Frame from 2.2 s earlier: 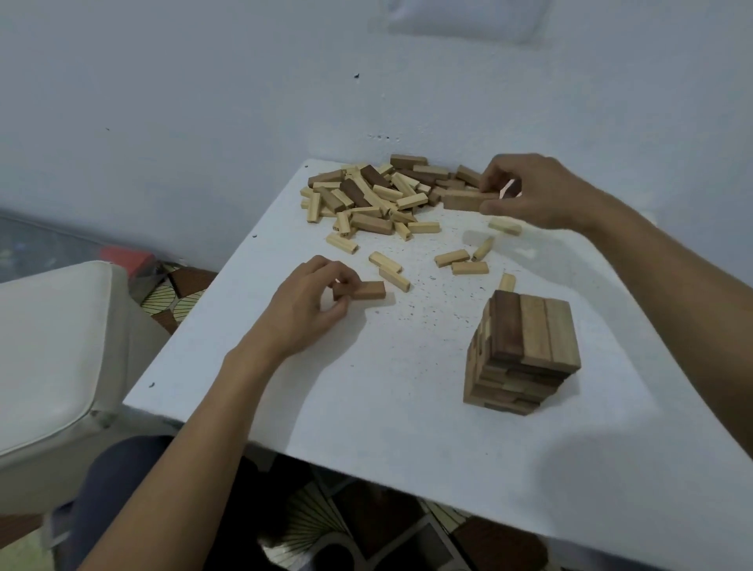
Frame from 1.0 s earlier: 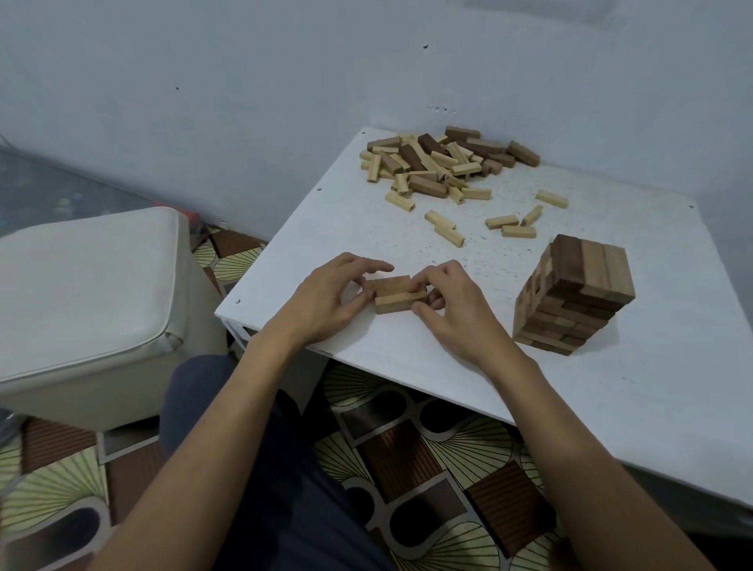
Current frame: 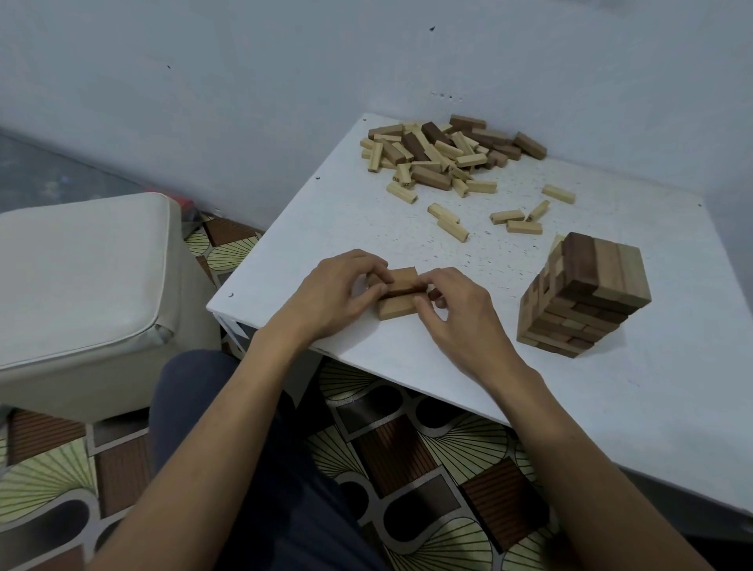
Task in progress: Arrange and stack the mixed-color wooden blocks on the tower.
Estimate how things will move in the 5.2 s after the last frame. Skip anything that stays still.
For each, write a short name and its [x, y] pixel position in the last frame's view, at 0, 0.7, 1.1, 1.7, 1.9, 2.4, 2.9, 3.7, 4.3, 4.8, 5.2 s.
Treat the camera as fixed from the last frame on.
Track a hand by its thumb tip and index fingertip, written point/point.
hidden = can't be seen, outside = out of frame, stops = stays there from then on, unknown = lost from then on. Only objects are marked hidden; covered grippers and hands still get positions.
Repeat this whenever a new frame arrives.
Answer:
light brown wooden block: [397, 274] [397, 274] [393, 270] [396, 273] [397, 273] [397, 273] [398, 273] [400, 266] [539, 212] [630, 231] [626, 235]
reddish-brown wooden block: [402, 287] [399, 286] [397, 287] [397, 287] [397, 288] [396, 288] [398, 288] [400, 281] [536, 232] [626, 249] [625, 252]
tan wooden block: [400, 306] [400, 306] [400, 306] [400, 306] [398, 304] [396, 305] [397, 305] [400, 299] [534, 257] [621, 270] [619, 275]
left hand: [383, 286]/[389, 283] [383, 286]/[388, 283] [397, 315]/[387, 275] [392, 317]/[364, 252] [385, 310]/[366, 254] [385, 308]/[366, 256] [387, 314]/[382, 242] [387, 310]/[391, 227] [506, 270]/[527, 157] [598, 281]/[620, 179] [599, 285]/[617, 188]
right hand: [417, 297]/[415, 288] [424, 288]/[418, 281] [410, 316]/[408, 277] [400, 317]/[439, 257] [408, 315]/[434, 264] [404, 311]/[432, 264] [406, 312]/[424, 248] [410, 311]/[419, 240] [554, 276]/[559, 180] [637, 283]/[657, 198] [644, 291]/[649, 204]

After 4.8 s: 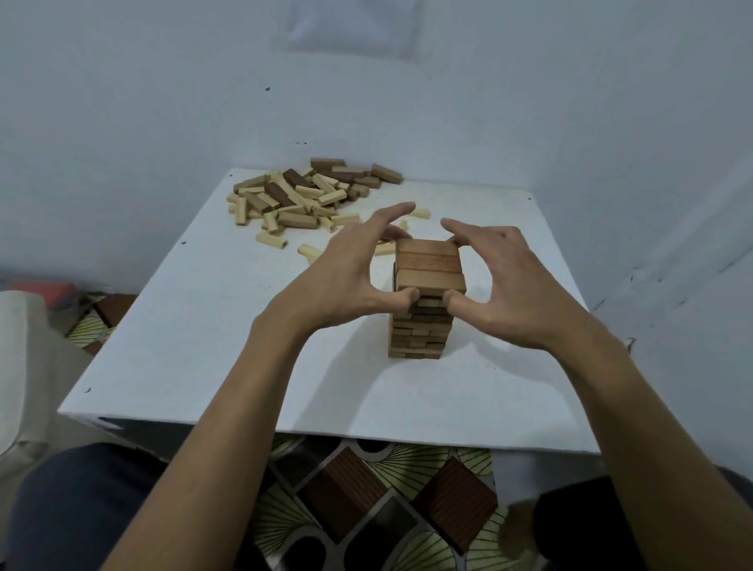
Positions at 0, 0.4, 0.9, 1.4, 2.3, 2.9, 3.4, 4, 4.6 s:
left hand: [414, 295]/[411, 206] [415, 298]/[413, 214] [427, 298]/[408, 217] [386, 253]/[391, 231] [389, 253]/[393, 234] [368, 275]/[387, 264] [375, 291]/[411, 277] [380, 290]/[399, 274] [370, 272]/[382, 249]
right hand: [443, 289]/[443, 216] [447, 295]/[441, 221] [442, 296]/[449, 223] [471, 255]/[460, 233] [460, 271]/[453, 244] [477, 281]/[443, 272] [467, 292]/[430, 278] [466, 296]/[433, 277] [490, 276]/[461, 254]

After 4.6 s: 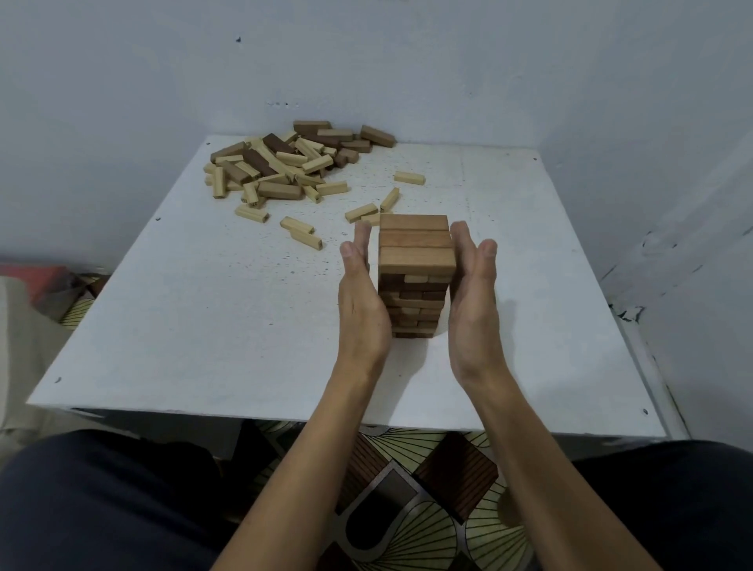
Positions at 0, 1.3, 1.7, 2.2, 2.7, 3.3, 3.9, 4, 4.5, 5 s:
left hand: [349, 245]/[366, 219] [362, 230]/[374, 199] [367, 227]/[381, 200] [426, 269]/[367, 192] [419, 284]/[390, 169] [418, 281]/[392, 175] [416, 282]/[390, 177] [417, 284]/[389, 174] [395, 316]/[381, 209] [393, 312]/[379, 209]
right hand: [485, 246]/[455, 222] [472, 230]/[451, 206] [464, 233]/[444, 205] [428, 281]/[458, 208] [435, 292]/[424, 229] [432, 282]/[425, 230] [431, 285]/[424, 230] [432, 287]/[425, 221] [430, 319]/[422, 257] [432, 314]/[425, 261]

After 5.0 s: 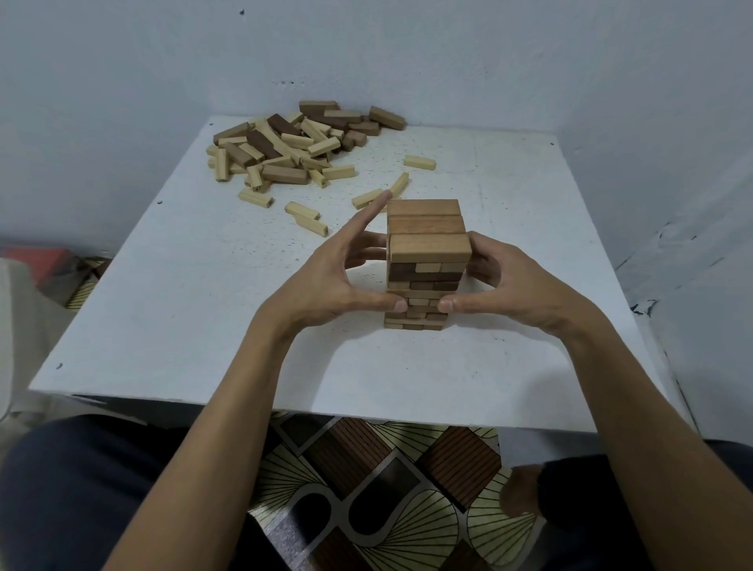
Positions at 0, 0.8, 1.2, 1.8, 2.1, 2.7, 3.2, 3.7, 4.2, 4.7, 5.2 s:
left hand: [402, 304]/[388, 194] [406, 290]/[379, 177] [404, 284]/[381, 180] [403, 285]/[381, 178] [403, 287]/[377, 177] [402, 304]/[387, 195] [398, 319]/[388, 219] [399, 321]/[389, 225] [399, 321]/[389, 227] [399, 327]/[394, 230] [401, 326]/[395, 230]
right hand: [442, 307]/[435, 250] [446, 293]/[439, 223] [442, 291]/[440, 227] [447, 292]/[441, 229] [445, 291]/[443, 230] [438, 306]/[436, 243] [436, 321]/[432, 252] [439, 324]/[430, 265] [438, 322]/[431, 257] [436, 329]/[429, 269] [437, 330]/[429, 269]

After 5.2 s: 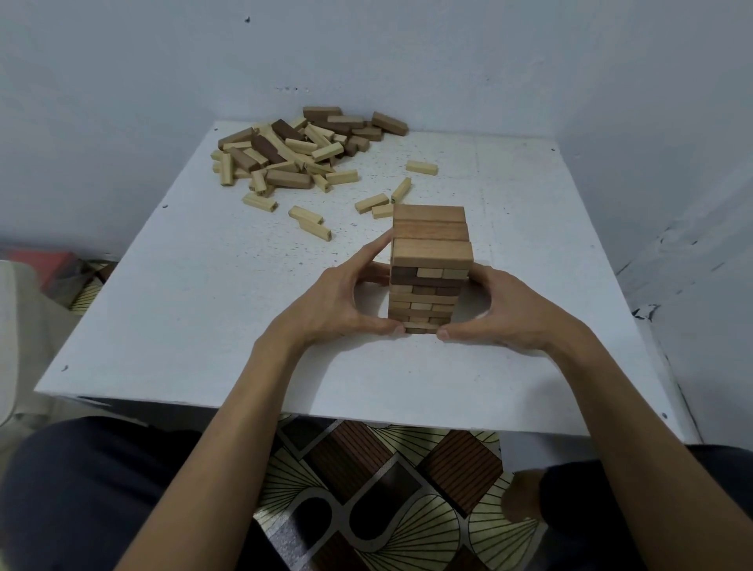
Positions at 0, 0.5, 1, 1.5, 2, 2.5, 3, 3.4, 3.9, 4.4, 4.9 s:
pale brown wooden block: [289, 179] [289, 179] [287, 176] [292, 181] [293, 182] [295, 184] [282, 200] [236, 204] [242, 290] [241, 299] [243, 290]
brown wooden block: [389, 124] [389, 124] [389, 124] [374, 123] [374, 122] [376, 109] [379, 91] [301, 24] [284, 264] [268, 284] [289, 302]
brown wooden block: [367, 133] [367, 133] [367, 133] [364, 131] [367, 135] [384, 148] [393, 130] [283, 121] [248, 310] [258, 306] [261, 300]
left hand: [404, 330]/[398, 234] [333, 266]/[335, 218] [283, 181]/[298, 169] [280, 184]/[290, 166] [284, 186]/[287, 171] [292, 190]/[292, 172] [282, 206]/[280, 189] [240, 207]/[239, 186] [226, 295]/[240, 292] [260, 320]/[257, 295] [251, 307]/[248, 293]
right hand: [439, 334]/[431, 273] [488, 230]/[473, 215] [394, 130]/[390, 119] [372, 137]/[372, 129] [374, 137]/[375, 129] [408, 144]/[400, 144] [383, 120]/[382, 103] [281, 87]/[288, 71] [255, 287]/[265, 282] [263, 306]/[262, 291] [314, 324]/[305, 307]

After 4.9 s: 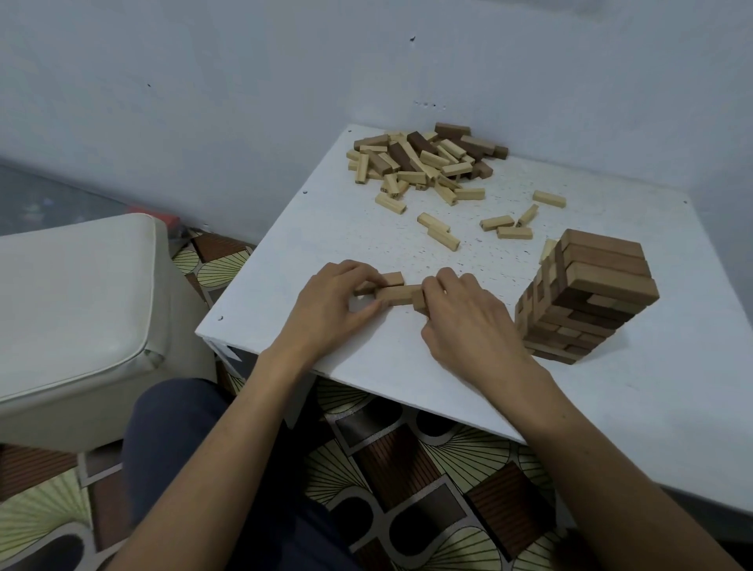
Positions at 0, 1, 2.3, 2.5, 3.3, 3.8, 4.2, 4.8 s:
pale brown wooden block: [381, 281] [394, 281] [382, 309] [382, 307] [379, 312] [381, 308] [515, 272] [606, 246]
brown wooden block: [420, 301] [401, 313] [418, 309] [419, 310] [416, 315] [433, 315] [597, 285] [678, 258]
brown wooden block: [398, 294] [397, 296] [400, 309] [401, 308] [398, 314] [407, 313] [563, 279] [653, 249]
left hand: [387, 299]/[385, 286] [384, 320]/[372, 262] [390, 338]/[385, 272] [397, 335]/[389, 263] [395, 339]/[400, 269] [390, 347]/[416, 239] [528, 322]/[566, 184] [626, 282]/[651, 179]
right hand: [440, 328]/[438, 309] [400, 322]/[416, 268] [421, 313]/[411, 292] [409, 335]/[406, 283] [397, 342]/[396, 289] [407, 354]/[404, 273] [551, 327]/[553, 236] [641, 292]/[638, 212]

